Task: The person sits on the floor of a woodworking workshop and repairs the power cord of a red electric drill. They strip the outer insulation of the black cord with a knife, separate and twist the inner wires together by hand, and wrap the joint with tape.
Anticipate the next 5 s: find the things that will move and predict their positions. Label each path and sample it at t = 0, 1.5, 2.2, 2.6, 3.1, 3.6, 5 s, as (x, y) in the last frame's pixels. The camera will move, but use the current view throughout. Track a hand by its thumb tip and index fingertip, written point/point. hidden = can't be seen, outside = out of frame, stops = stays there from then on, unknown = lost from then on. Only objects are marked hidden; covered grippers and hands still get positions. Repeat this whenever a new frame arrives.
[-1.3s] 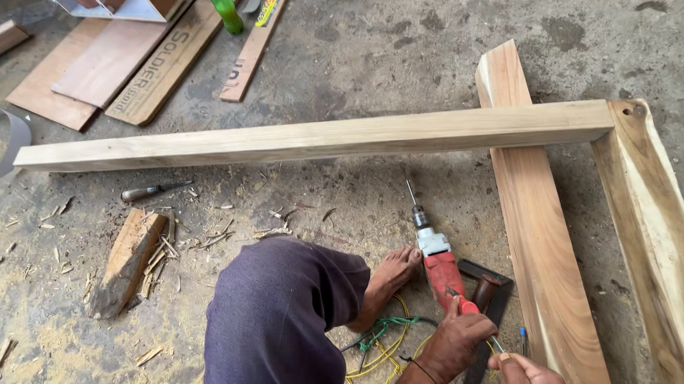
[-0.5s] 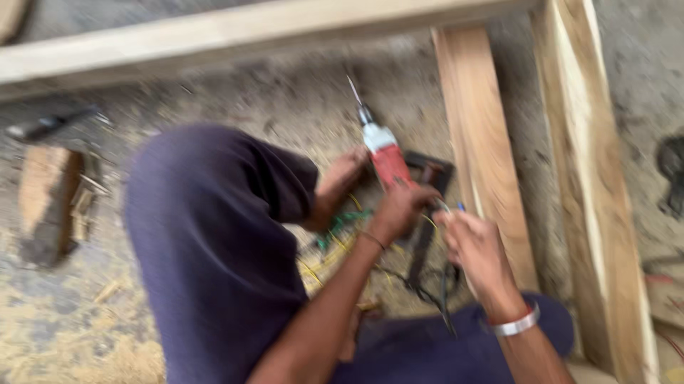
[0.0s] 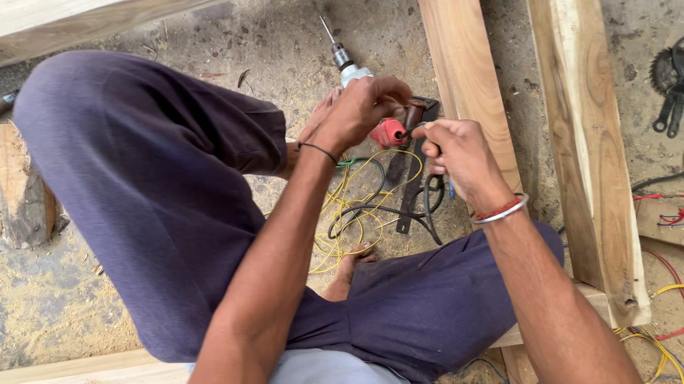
black power cord: (431, 197) (415, 254) (412, 248) (417, 252) (412, 253) (417, 260) (404, 201)
left hand: (395, 116)/(408, 104) (414, 165)/(416, 159) (412, 161)/(416, 148) (392, 140)/(405, 157) (405, 149)/(419, 155) (417, 155)/(420, 159) (371, 191)/(381, 176)
right hand: (429, 126)/(416, 138) (422, 178)/(409, 188) (421, 172)/(408, 184) (427, 179)/(411, 190) (415, 185)/(405, 197) (423, 187)/(413, 201) (433, 174)/(421, 171)

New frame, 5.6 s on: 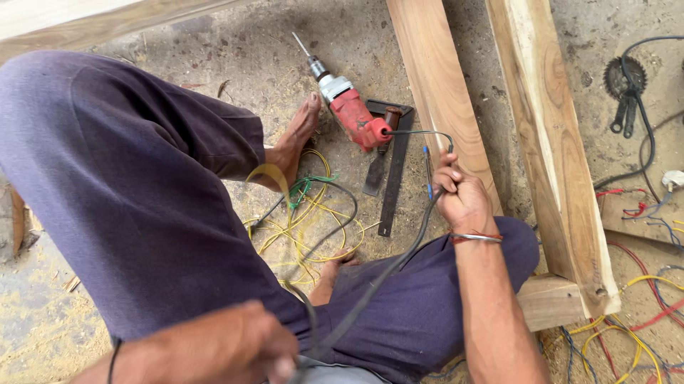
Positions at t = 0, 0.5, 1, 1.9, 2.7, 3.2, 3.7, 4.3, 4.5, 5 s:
black power cord: (401, 261) (319, 169) (377, 45) (368, 242) (355, 171) (365, 242) (377, 247) (322, 236) (319, 228) (363, 264)
left hand: (269, 373)/(253, 371) (171, 197)/(193, 165) (170, 35)/(186, 25) (326, 302)/(323, 302) (298, 227)/(296, 225) (295, 259)/(306, 259) (364, 273)/(356, 278) (324, 258)/(334, 269) (319, 248)/(333, 256) (356, 294)/(364, 294)
right hand: (453, 159)/(444, 150) (445, 169)/(440, 167) (422, 172)/(412, 173) (455, 168)/(439, 165) (467, 181)/(451, 187) (453, 174)/(442, 190) (401, 185)/(391, 203) (347, 245)/(347, 259) (397, 207)/(398, 212) (379, 186)/(393, 181)

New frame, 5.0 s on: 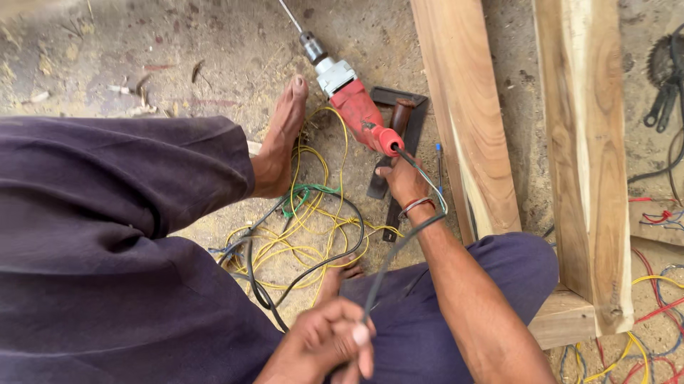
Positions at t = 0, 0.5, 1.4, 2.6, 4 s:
black power cord: (372, 293) (385, 309) (381, 278) (372, 273) (375, 230)
wooden-handled chisel: (391, 147) (392, 151) (590, 336) (558, 360) (422, 193)
left hand: (365, 331)/(373, 326) (380, 357)/(377, 353) (369, 300)/(375, 297) (370, 307)/(367, 315) (384, 158)/(390, 171)
right hand: (381, 174)/(396, 169) (386, 164)/(392, 165) (494, 291)/(477, 276) (457, 298)/(441, 282) (397, 195)/(391, 200)

